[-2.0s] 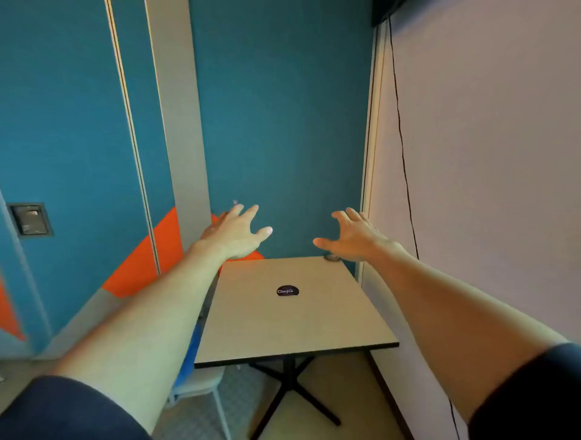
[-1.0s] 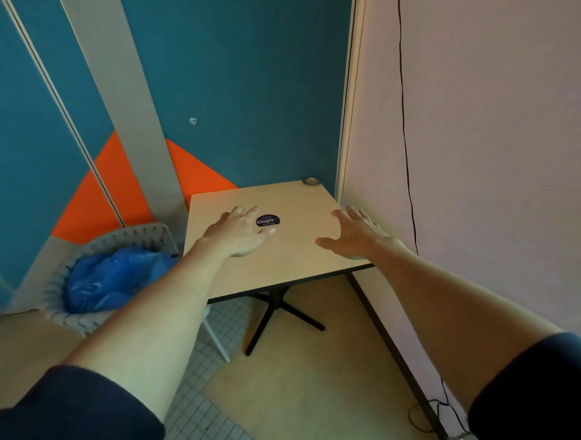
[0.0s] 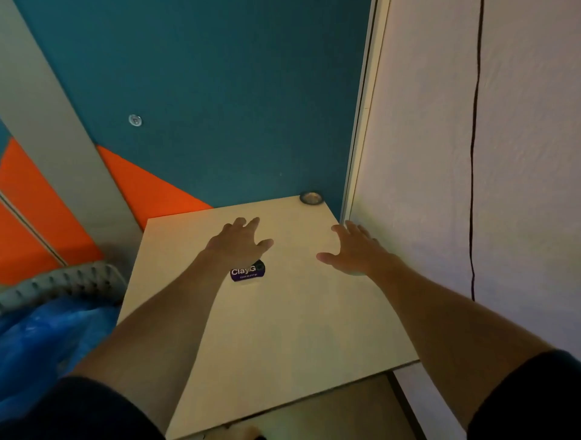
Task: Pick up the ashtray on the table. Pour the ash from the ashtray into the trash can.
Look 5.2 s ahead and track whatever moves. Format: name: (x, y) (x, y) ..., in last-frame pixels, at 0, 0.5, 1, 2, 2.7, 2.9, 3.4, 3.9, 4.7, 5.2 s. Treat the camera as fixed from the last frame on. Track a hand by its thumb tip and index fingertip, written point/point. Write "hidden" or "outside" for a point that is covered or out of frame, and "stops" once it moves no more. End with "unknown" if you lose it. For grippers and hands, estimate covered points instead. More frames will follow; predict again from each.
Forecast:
round metal ashtray: (311, 199) (311, 199) (311, 199) (311, 199) (312, 195) (311, 189) (305, 174) (280, 170) (171, 203) (94, 252)
left hand: (270, 239)/(256, 217) (274, 208)/(266, 193) (293, 218)/(284, 204) (300, 215)/(295, 202) (294, 197)/(290, 198) (294, 192)/(296, 192) (292, 178)/(295, 178) (266, 174)/(269, 172) (152, 210)/(154, 206) (69, 265)/(74, 260)
right hand: (316, 253)/(333, 226) (308, 222)/(324, 206) (317, 215)/(328, 207) (320, 200)/(320, 203) (321, 198)/(321, 197) (321, 192)/(320, 191) (315, 176)/(314, 175) (292, 171)/(291, 173) (189, 201)/(188, 203) (116, 246)/(115, 249)

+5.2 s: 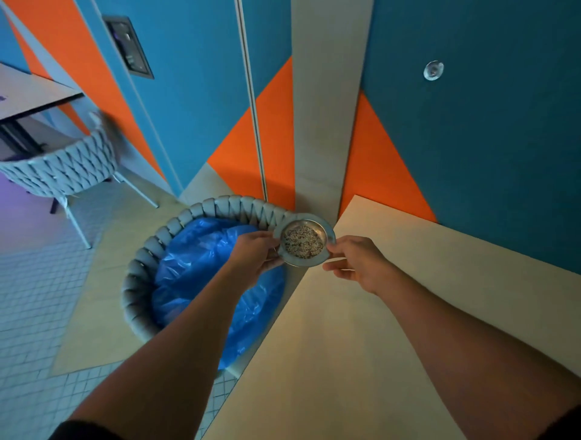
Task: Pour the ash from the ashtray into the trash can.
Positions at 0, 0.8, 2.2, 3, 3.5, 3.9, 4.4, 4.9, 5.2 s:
round metal ashtray: (304, 239) (237, 259) (207, 258) (214, 258) (215, 259) (214, 255) (218, 265) (216, 255) (222, 270)
left hand: (277, 242)/(283, 238) (216, 268)/(220, 262) (198, 267)/(198, 266) (204, 268)/(206, 271) (205, 269)/(207, 272) (205, 266)/(206, 270) (209, 272)/(211, 274) (208, 267)/(209, 270) (210, 278)/(215, 278)
right hand: (329, 246)/(325, 248) (264, 255)/(264, 262) (270, 292)/(278, 298) stops

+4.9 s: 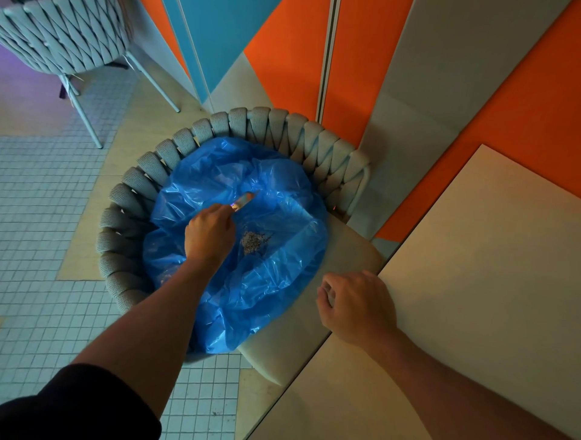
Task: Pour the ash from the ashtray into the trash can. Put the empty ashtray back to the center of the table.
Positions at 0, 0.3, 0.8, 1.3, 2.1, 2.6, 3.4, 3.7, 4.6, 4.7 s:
round metal ashtray: (241, 202) (246, 225) (240, 199) (245, 222) (238, 222) (253, 214) (324, 253) (398, 319) outside outside
left hand: (225, 219)/(226, 223) (227, 234)/(234, 235) (224, 218)/(224, 222) (229, 230)/(236, 232) (226, 233)/(224, 230) (227, 222)/(228, 214) (276, 254)/(285, 247) (333, 312)/(353, 311) outside outside
right hand: (319, 288)/(330, 298) (322, 289)/(331, 300) (323, 289)/(331, 299) (324, 288)/(331, 300) (323, 290)/(331, 300) (311, 292)/(319, 286) (368, 273)/(368, 264) (451, 349)/(457, 344) outside outside

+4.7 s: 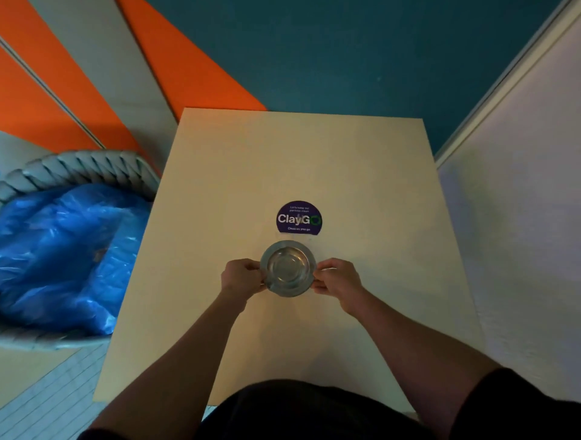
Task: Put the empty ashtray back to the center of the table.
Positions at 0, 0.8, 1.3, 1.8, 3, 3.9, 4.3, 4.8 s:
round metal ashtray: (288, 269) (305, 285) (306, 282) (305, 283) (301, 283) (300, 285) (301, 287) (300, 266)
left hand: (262, 278)/(265, 272) (280, 287)/(280, 281) (280, 281)/(282, 280) (286, 268)/(285, 270) (277, 282)/(276, 282) (277, 287)/(274, 287) (277, 287)/(274, 288) (278, 269)/(275, 264)
right hand: (314, 275)/(315, 270) (328, 292)/(330, 290) (325, 286)/(328, 281) (326, 299)/(326, 298) (327, 283)/(326, 283) (326, 288)/(325, 286) (325, 288)/(326, 286) (324, 270)/(324, 267)

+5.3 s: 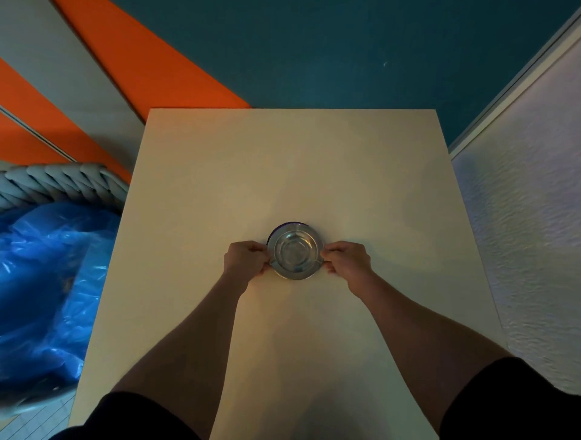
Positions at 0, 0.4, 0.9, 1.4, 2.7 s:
left hand: (269, 257)/(269, 252) (269, 249)/(269, 244) (268, 248)/(268, 245) (267, 251)/(267, 246) (263, 258)/(261, 233)
right hand: (322, 255)/(323, 251) (320, 250)/(320, 245) (323, 246)/(321, 247) (322, 248)/(321, 246) (329, 263)/(334, 235)

